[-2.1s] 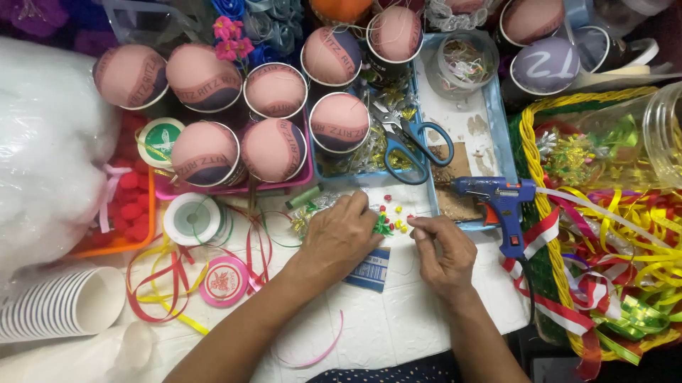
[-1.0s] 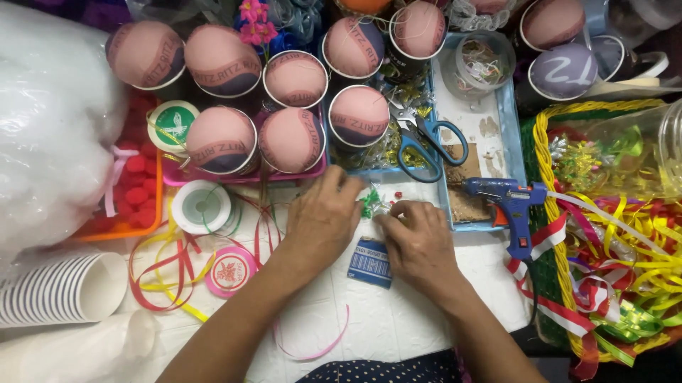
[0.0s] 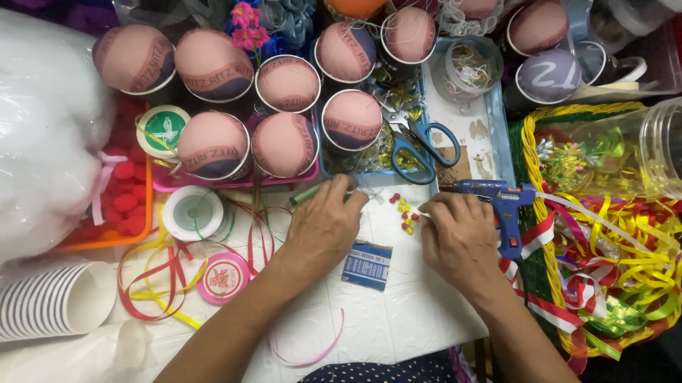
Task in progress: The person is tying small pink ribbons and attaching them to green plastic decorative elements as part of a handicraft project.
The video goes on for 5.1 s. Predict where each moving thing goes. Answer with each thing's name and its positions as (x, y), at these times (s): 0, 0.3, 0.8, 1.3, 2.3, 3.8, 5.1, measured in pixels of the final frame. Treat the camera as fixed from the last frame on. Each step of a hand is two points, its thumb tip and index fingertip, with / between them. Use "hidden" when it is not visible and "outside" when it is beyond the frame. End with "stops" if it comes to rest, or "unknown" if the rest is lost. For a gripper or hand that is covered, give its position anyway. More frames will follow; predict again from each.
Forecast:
left hand: (355, 204)/(359, 207) (374, 210)/(385, 200) (368, 200)/(365, 205) (387, 217)/(379, 215) (342, 204)/(343, 199) (380, 215)/(377, 214) (407, 265)/(406, 249)
right hand: (427, 216)/(423, 210) (428, 234)/(418, 226) (403, 219)/(403, 212) (406, 220)/(404, 220) (384, 216)/(383, 212) (446, 191)/(439, 197) unknown

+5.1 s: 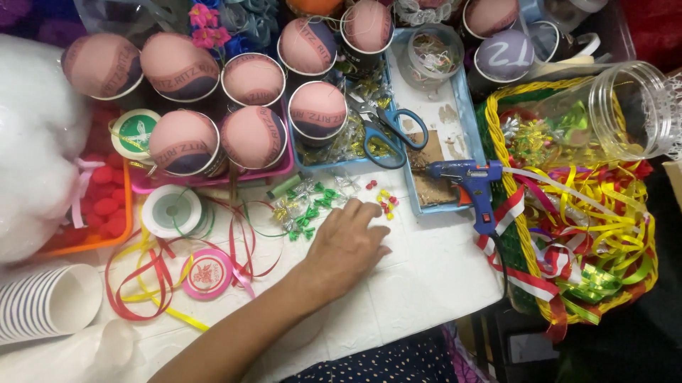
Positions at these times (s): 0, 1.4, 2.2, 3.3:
yellow ribbon: (155, 293) (155, 293) (167, 309) (176, 320)
green and silver decorative pieces: (311, 210) (311, 210) (311, 210) (293, 216)
left hand: (385, 249)/(383, 234) (337, 283)/(338, 271) (266, 272)/(265, 272) outside

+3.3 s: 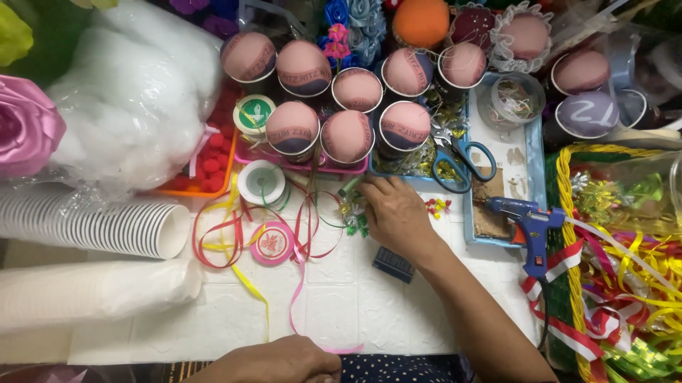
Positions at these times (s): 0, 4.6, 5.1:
green and silver decorative pieces: (355, 213) (353, 225) (357, 228)
right hand: (368, 202)/(359, 188) (355, 208)/(345, 197) (361, 201)/(351, 189)

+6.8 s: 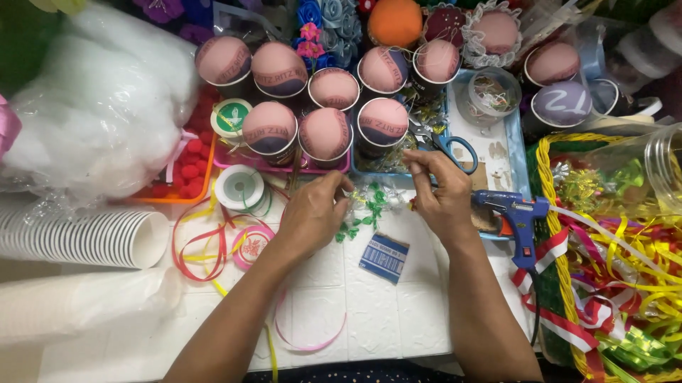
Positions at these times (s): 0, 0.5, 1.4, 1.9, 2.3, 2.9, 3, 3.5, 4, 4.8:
pink ribbon: (307, 349) (307, 349) (307, 349) (307, 349) (307, 349) (307, 349) (277, 317) (316, 245) (331, 203) (303, 229)
pink ribbon spool: (253, 248) (253, 248) (253, 248) (253, 248) (253, 248) (253, 248) (253, 248) (262, 250) (254, 248) (234, 247)
left hand: (345, 203)/(349, 188) (359, 213)/(355, 204) (354, 208)/(352, 202) (349, 205)/(347, 198) (341, 191)/(344, 186) (219, 277)/(223, 266) (222, 281)/(227, 271) (279, 260)/(255, 226) (264, 263)/(263, 230) (259, 237)/(258, 224)
right hand: (415, 160)/(403, 152) (401, 188)/(399, 187) (435, 215)/(417, 204) (453, 216)/(438, 203) (398, 219)/(394, 210) (300, 291)/(279, 283) (297, 293)/(294, 292) (309, 237)/(308, 236) (331, 214)/(329, 213) (317, 237)/(330, 239)

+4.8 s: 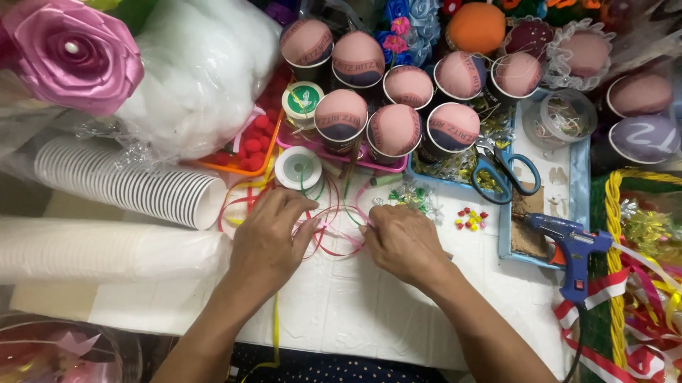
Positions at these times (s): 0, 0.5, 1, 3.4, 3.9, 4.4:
pink ribbon: (355, 218) (380, 207) (381, 201) (405, 226) (407, 229) (430, 207)
yellow ribbon: (276, 309) (276, 309) (265, 221) (284, 173) stops
left hand: (314, 218)/(315, 205) (297, 316)/(254, 307) (263, 234)/(266, 226) (403, 226)/(406, 228) (405, 225)/(407, 226) (428, 211)/(425, 217)
right hand: (366, 228)/(377, 232) (408, 202)/(398, 213) (406, 201)/(395, 209) unknown

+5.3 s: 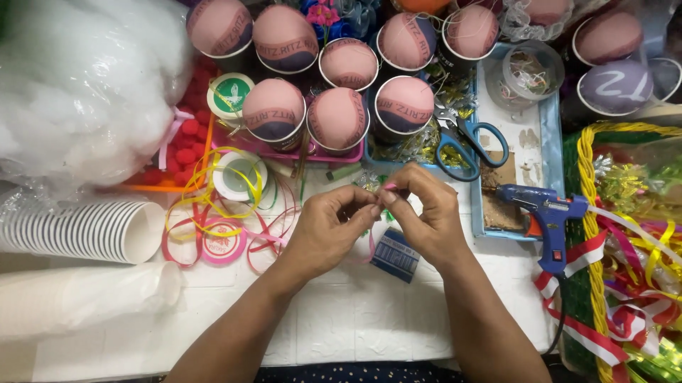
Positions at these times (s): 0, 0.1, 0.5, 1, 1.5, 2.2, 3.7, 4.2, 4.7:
pink ribbon: (382, 197) (380, 197) (370, 205) (364, 194) (367, 206) (366, 193) (439, 202) (312, 198) (312, 224)
needle with white thread: (456, 27) (456, 27) (456, 27) (456, 27) (456, 27) (456, 43) (441, 143) (549, 129) (425, 198)
left hand: (378, 208)/(383, 204) (375, 202)/(380, 203) (365, 196)/(374, 198) (366, 199)/(370, 193) (374, 205)/(376, 195) (365, 197)/(368, 195) (432, 212)/(435, 203) (343, 157)/(349, 153) (349, 185)/(354, 186)
right hand: (385, 191)/(382, 198) (382, 192)/(378, 199) (375, 193)/(368, 197) (383, 186)/(368, 181) (376, 193)/(378, 199) (446, 103)/(443, 95) (454, 59)/(449, 86) unknown

